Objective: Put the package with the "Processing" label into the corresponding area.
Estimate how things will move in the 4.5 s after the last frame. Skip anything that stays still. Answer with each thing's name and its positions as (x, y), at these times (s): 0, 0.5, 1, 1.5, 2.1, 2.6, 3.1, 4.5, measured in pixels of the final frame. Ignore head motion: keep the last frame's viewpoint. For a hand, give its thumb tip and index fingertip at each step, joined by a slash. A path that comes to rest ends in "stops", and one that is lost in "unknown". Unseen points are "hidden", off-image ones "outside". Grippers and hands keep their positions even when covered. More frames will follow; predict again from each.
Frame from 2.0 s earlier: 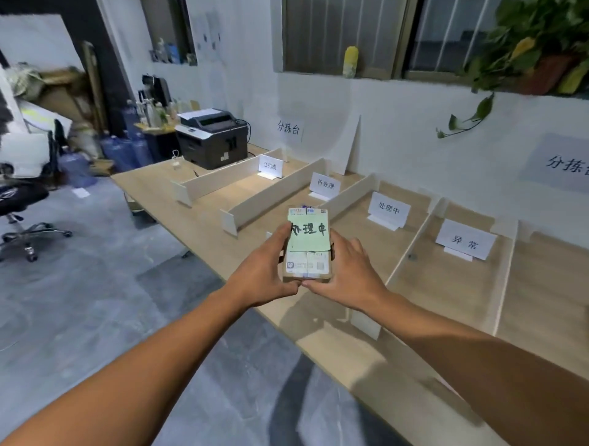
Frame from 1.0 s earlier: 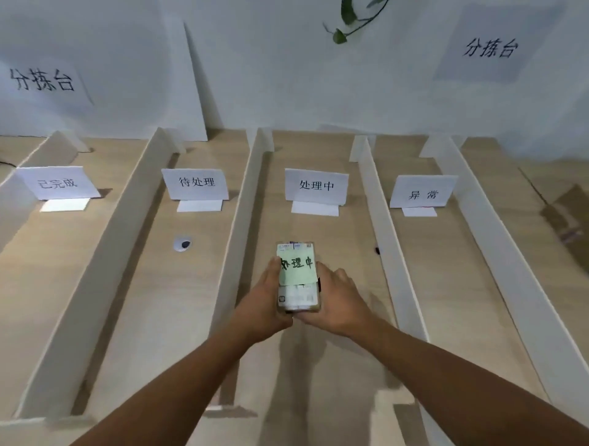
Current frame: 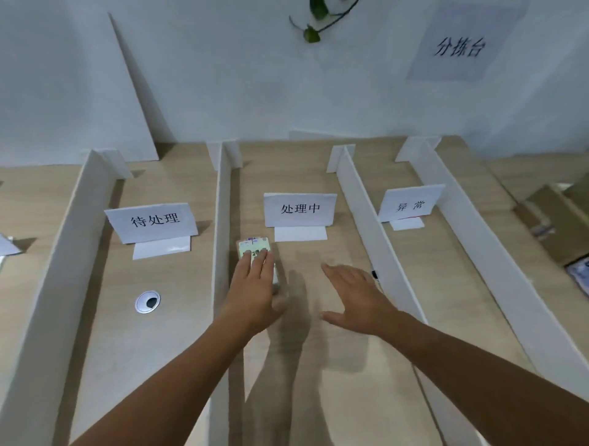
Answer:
squarish brown box with green Processing note: hidden outside outside outside outside outside outside (370, 322)
left hand: (289, 294)/(267, 247) outside outside outside outside outside outside (418, 393)/(358, 320)
right hand: (319, 310)/(324, 259) outside unknown

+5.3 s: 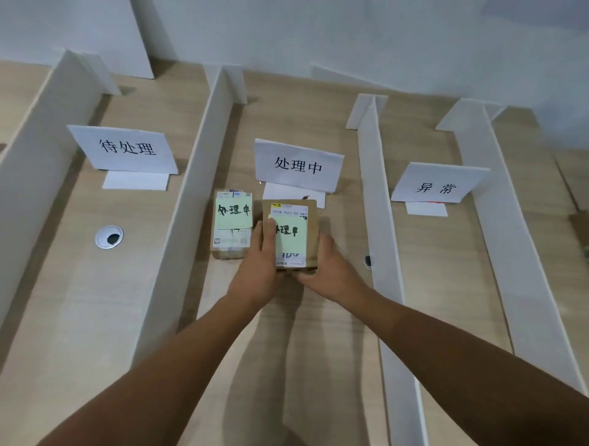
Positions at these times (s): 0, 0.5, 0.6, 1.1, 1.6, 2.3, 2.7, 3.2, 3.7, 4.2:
left hand: (285, 268)/(268, 216) (445, 406)/(403, 257) outside/(499, 302) outside outside outside outside unknown
right hand: (293, 273)/(315, 237) (470, 367)/(523, 285) (584, 443)/outside outside outside outside outside unknown

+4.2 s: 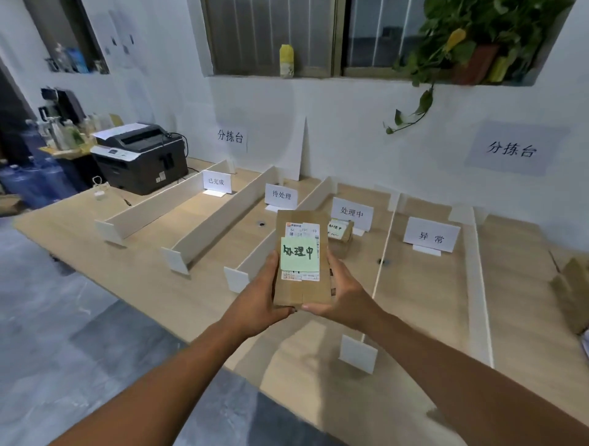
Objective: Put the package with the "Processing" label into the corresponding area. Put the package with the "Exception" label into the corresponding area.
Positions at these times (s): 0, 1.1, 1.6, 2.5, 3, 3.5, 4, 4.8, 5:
left hand: (302, 304)/(286, 241) (284, 271)/(285, 239) (284, 260)/(287, 231) outside outside outside outside outside outside
right hand: (301, 307)/(326, 245) (281, 265)/(307, 247) (297, 253)/(322, 241) outside outside outside outside outside outside

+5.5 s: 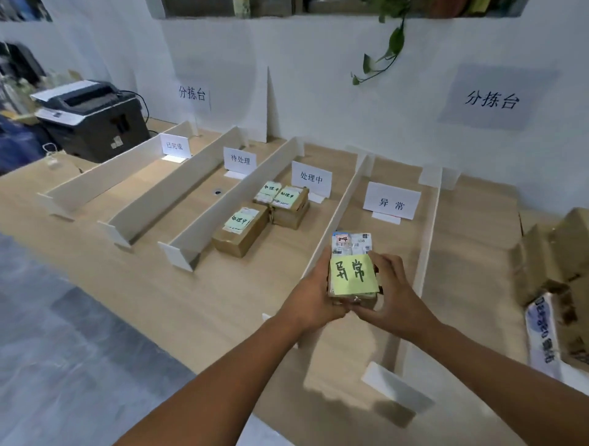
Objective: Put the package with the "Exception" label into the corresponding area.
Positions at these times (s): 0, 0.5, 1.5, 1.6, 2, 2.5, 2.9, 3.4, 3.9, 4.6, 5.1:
small taped box with yellow Exception note: (352, 268) (363, 226) (356, 217) stops
white box with green Exception note: outside outside outside outside outside outside outside outside outside (349, 273) (348, 262)
left hand: (351, 308)/(339, 239) (355, 243)/(354, 203) (416, 232)/(407, 200) (462, 259)/(451, 221) outside outside outside outside outside (333, 326)/(330, 253) (336, 273)/(332, 238)
right hand: (350, 307)/(366, 252) (358, 243)/(374, 214) (427, 233)/(448, 208) (476, 256)/(503, 226) outside outside outside outside outside (350, 323)/(378, 266) (340, 281)/(364, 251)

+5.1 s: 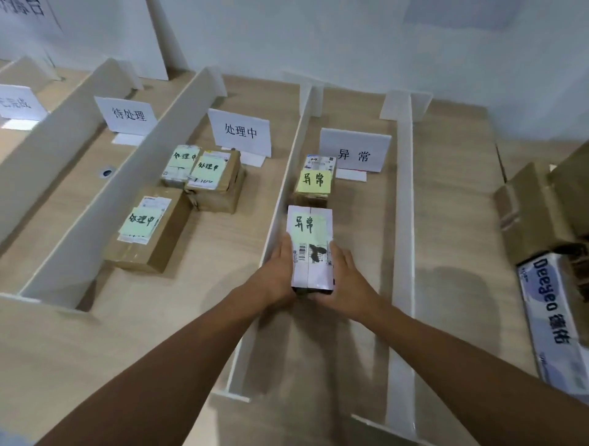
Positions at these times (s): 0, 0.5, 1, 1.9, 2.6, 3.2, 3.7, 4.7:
white box with green Exception note: (310, 248) (307, 252) (295, 238) stops
large brown box with green Exception note: outside outside outside outside outside outside (391, 246) (375, 224)
left hand: (298, 282)/(284, 230) (316, 290)/(309, 221) outside outside outside outside (376, 317)/(373, 225) (364, 270)/(356, 214)
right hand: (305, 296)/(331, 241) (327, 297)/(347, 237) outside outside outside outside (398, 326)/(432, 239) (382, 274)/(402, 219)

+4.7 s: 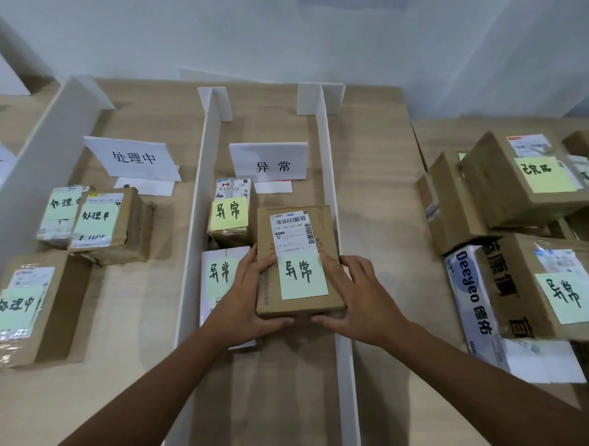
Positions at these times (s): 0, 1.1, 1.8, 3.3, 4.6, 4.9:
large brown box with green Exception note: (298, 259) (312, 296) (312, 296) (312, 296) hidden hidden
flat printed brown box with green Exception note: (543, 287) (543, 287) (543, 287) (338, 259) hidden hidden
left hand: (293, 320)/(275, 255) (466, 374)/(433, 252) outside (337, 339)/(318, 252) outside outside
right hand: (313, 319)/(325, 250) (534, 361)/(571, 296) outside (377, 342)/(391, 249) outside outside

